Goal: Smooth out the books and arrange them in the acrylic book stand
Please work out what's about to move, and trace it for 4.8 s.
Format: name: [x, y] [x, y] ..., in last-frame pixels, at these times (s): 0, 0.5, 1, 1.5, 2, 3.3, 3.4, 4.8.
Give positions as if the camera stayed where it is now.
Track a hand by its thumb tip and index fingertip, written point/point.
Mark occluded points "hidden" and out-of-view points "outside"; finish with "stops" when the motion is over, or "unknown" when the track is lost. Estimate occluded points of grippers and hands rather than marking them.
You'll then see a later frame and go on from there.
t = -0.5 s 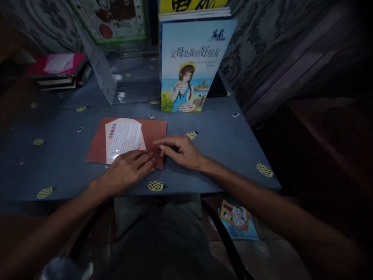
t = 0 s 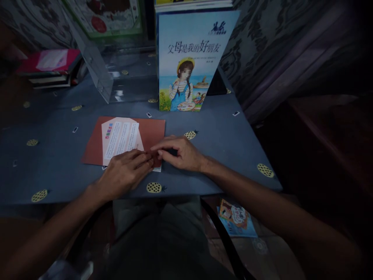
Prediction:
brown picture puzzle book: [125, 142] [126, 143] [125, 139] [117, 133] [119, 133] [123, 138] [121, 136] [106, 130]
left hand: [151, 167]/[155, 163] [147, 170]/[152, 164] [90, 168]/[98, 154] [87, 170]/[96, 163] [90, 163]/[96, 160] [109, 126]/[115, 121] [109, 126]/[115, 120] unknown
right hand: [158, 151]/[149, 153] [157, 159]/[149, 163] [154, 159]/[149, 158] [157, 143]/[147, 142] [132, 166]/[126, 160] [128, 133]/[135, 111] [128, 132]/[135, 111] [132, 122]/[125, 127]

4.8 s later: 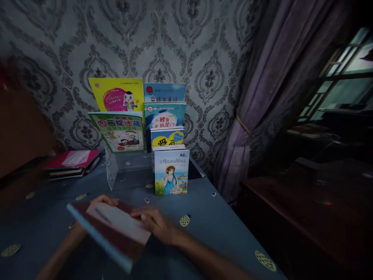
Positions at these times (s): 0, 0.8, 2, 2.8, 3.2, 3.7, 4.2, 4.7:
brown picture puzzle book: [114, 224] [127, 193] [122, 163] [115, 107] [118, 115] [124, 132] stops
right hand: [138, 216]/[127, 218] [143, 204]/[140, 203] [140, 169]/[141, 173] [132, 118]/[132, 114] [133, 122]/[134, 120] [141, 125]/[138, 119] [142, 124]/[140, 124] [142, 127]/[141, 121]

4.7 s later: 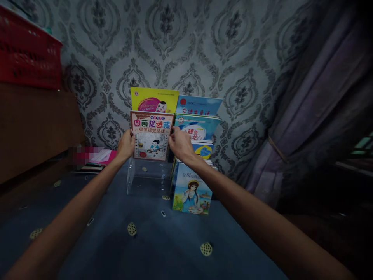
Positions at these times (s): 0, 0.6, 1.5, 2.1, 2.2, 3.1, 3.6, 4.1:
left hand: [134, 137]/[134, 137] [133, 136]/[133, 137] [134, 130]/[133, 134] [133, 133]/[133, 132] [133, 133]/[133, 131] [132, 139]/[130, 131] [104, 166]/[98, 158] [109, 165]/[105, 162]
right hand: [171, 136]/[169, 130] [163, 147]/[161, 138] [167, 144]/[163, 138] [167, 145]/[163, 139] [166, 145]/[162, 138] [161, 152]/[157, 144] [135, 234]/[125, 234] [135, 238]/[127, 239]

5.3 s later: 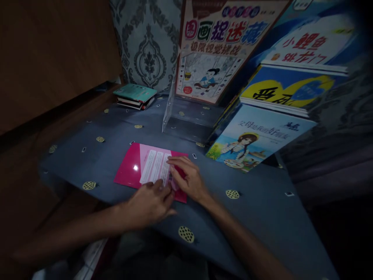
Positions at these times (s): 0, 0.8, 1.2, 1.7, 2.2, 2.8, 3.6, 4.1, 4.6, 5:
pink picture puzzle book: [153, 170] [156, 177] [157, 180] [160, 180] [179, 184] [181, 164] [179, 182] [177, 179] [180, 181] [185, 185]
left hand: [173, 203]/[170, 189] [146, 158]/[149, 151] [146, 202]/[156, 179] [145, 199]/[155, 195] [162, 188]/[159, 194] [173, 155]/[158, 165] [168, 182]/[171, 173] [168, 182]/[169, 169] [169, 183]/[169, 169] [214, 216]/[220, 210]
right hand: [171, 167]/[163, 163] [168, 183]/[174, 165] [178, 185]/[179, 169] [183, 181]/[181, 168] [212, 167]/[191, 175] [221, 166]/[209, 162] [205, 172]/[198, 166] [168, 175]/[167, 159] [206, 171]/[201, 160] [206, 176]/[202, 162]

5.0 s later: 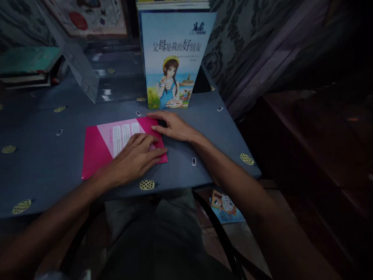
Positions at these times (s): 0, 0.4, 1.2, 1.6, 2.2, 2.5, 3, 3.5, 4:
pink picture puzzle book: [124, 145] [124, 147] [123, 145] [123, 145] [128, 145] [127, 145] [126, 146] [120, 131] [109, 133]
left hand: [161, 157]/[169, 150] [157, 165]/[169, 157] [85, 136]/[95, 132] [81, 132]/[95, 130] [82, 133]/[91, 121] [84, 133]/[95, 129] [133, 172]/[134, 152] [94, 137]/[94, 150] [74, 116]/[82, 124]
right hand: [150, 128]/[144, 116] [147, 131]/[143, 118] [119, 157]/[106, 159] [91, 161]/[81, 161] [111, 134]/[101, 131] [137, 130]/[130, 126] [143, 130]/[136, 126] [155, 101]/[144, 124] [133, 130]/[133, 134]

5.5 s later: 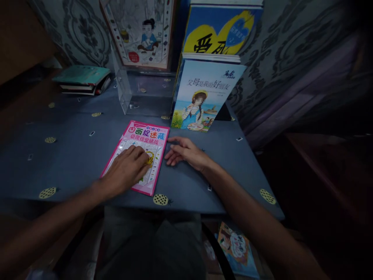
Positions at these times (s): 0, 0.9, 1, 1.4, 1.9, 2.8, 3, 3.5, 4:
pink picture puzzle book: [138, 156] [136, 155] [136, 153] [136, 146] [137, 149] [138, 148] [137, 148] [135, 149] [133, 152]
left hand: [150, 165]/[148, 161] [156, 161]/[154, 161] [158, 163]/[157, 159] [128, 174]/[144, 168] [142, 141]/[147, 136] [130, 143]/[132, 138] [130, 143]/[132, 138] [134, 165]/[141, 157] [143, 176]/[147, 161]
right hand: [168, 147]/[165, 141] [171, 143]/[168, 134] [170, 142]/[165, 136] [156, 151]/[149, 149] [149, 146]/[145, 137] [157, 160]/[154, 146] [167, 172]/[160, 169] [168, 177]/[162, 178] [172, 153]/[165, 153]

